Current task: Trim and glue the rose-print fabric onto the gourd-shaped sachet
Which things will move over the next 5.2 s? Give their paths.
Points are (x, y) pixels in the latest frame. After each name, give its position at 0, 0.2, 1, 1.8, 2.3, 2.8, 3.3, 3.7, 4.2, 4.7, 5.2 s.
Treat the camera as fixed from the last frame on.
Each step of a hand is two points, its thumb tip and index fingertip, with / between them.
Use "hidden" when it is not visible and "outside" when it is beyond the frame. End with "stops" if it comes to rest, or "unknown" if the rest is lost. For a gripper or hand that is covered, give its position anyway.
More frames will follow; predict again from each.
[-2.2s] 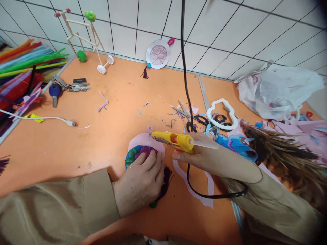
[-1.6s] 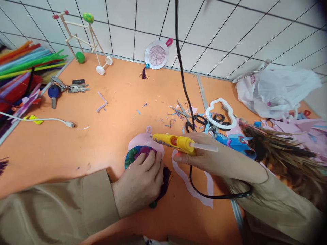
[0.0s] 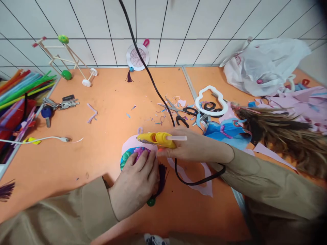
yellow hot glue gun: (162, 137) (160, 138) (165, 132) (118, 89) (123, 90) stops
rose-print gourd-shaped sachet with tassel: (139, 154) (139, 154) (139, 155) (139, 154) (138, 152) (142, 164) (143, 167) (144, 165) (144, 164) (144, 164) (145, 161)
left hand: (155, 175)/(157, 160) (156, 175)/(158, 160) (155, 175)/(158, 161) (157, 175)/(158, 159) (157, 187)/(156, 162) (131, 147)/(127, 132) (126, 131)/(132, 135) (139, 143)/(130, 130) (134, 143)/(131, 145) (134, 146)/(133, 144) (141, 144)/(139, 141)

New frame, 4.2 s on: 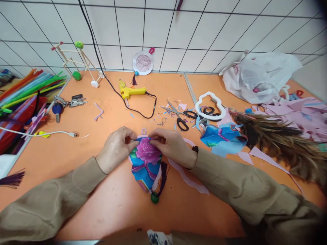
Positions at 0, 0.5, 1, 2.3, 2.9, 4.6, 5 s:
rose-print gourd-shaped sachet with tassel: (146, 161) (146, 161) (148, 157) (147, 157) (145, 158) (145, 148) (146, 141)
left hand: (137, 141)/(134, 142) (137, 144)/(136, 142) (144, 141)/(143, 138) (146, 138)/(144, 140) (149, 139)/(143, 142) unknown
right hand: (151, 141)/(148, 140) (151, 140)/(145, 137) (151, 136)/(148, 134) (155, 136)/(154, 141) (153, 139)/(155, 145) (157, 131)/(159, 136) (159, 124)/(161, 133)

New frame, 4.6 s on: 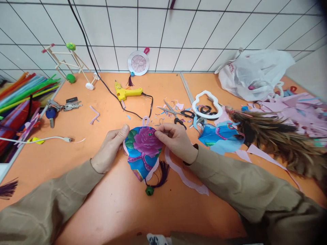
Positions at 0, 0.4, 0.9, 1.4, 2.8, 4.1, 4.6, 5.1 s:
rose-print gourd-shaped sachet with tassel: (143, 151) (143, 144) (141, 141) (141, 142) (141, 139) (138, 128) stops
right hand: (154, 133)/(157, 138) (156, 126)/(159, 135) (152, 132)/(160, 141) (150, 133)/(158, 140) (153, 128)/(159, 136) (145, 143)/(153, 144) stops

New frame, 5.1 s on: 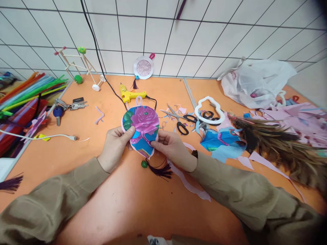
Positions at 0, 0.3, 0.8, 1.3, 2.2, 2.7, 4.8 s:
rose-print gourd-shaped sachet with tassel: (142, 130) (141, 130) (141, 130) (144, 133) (144, 133) (140, 133) (131, 131)
black-handled scissors: (179, 118) (179, 118) (179, 118) (179, 118) (179, 118) (179, 118) (192, 96)
left hand: (139, 126)/(136, 140) (137, 126)/(135, 140) (136, 127)/(133, 141) (136, 125)/(134, 142) (134, 124)/(134, 141) (142, 133)/(142, 132) (134, 131)/(131, 132)
right hand: (148, 144)/(155, 145) (149, 144)/(153, 145) (150, 141)/(153, 144) (151, 138)/(156, 145) (151, 139)/(156, 145) (154, 136)/(157, 147) (196, 107)/(189, 91)

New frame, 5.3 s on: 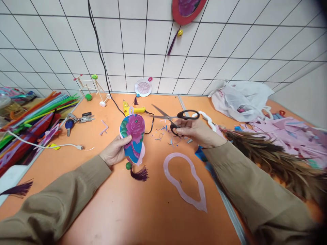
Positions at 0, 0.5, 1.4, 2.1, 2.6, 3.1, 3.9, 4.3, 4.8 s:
rose-print gourd-shaped sachet with tassel: (133, 137) (129, 140) (129, 144) (140, 158) (142, 159) (138, 129) (152, 134) (153, 132) (152, 131)
black-handled scissors: (174, 119) (179, 114) (189, 119) (169, 156) (161, 149) (146, 104) (168, 119) (171, 116) (171, 117)
left hand: (134, 137)/(134, 138) (132, 138)/(127, 145) (132, 144)/(129, 152) (145, 155)/(148, 154) (140, 140)/(146, 151) (153, 133)/(148, 113) (149, 132)/(148, 124) (156, 133)/(153, 130) (156, 135)/(149, 126)
right hand: (174, 131)/(176, 124) (186, 129)/(173, 113) (205, 132)/(172, 123) (168, 152)/(162, 151) (164, 144)/(155, 148) (160, 116)/(145, 110) (166, 131)/(158, 119) (168, 129)/(161, 116) (168, 130)/(161, 117)

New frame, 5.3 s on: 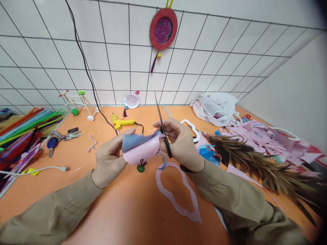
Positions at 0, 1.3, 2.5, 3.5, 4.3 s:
rose-print gourd-shaped sachet with tassel: (142, 148) (140, 150) (134, 146) stops
black-handled scissors: (163, 129) (157, 136) (160, 143) stops
left hand: (139, 151)/(135, 134) (138, 147)/(136, 137) (133, 138)/(130, 130) (133, 137)/(131, 130) (132, 140)/(128, 131)
right hand: (156, 141)/(154, 128) (148, 148)/(148, 134) (160, 156)/(167, 154) (158, 157)/(154, 155) (157, 157)/(156, 155)

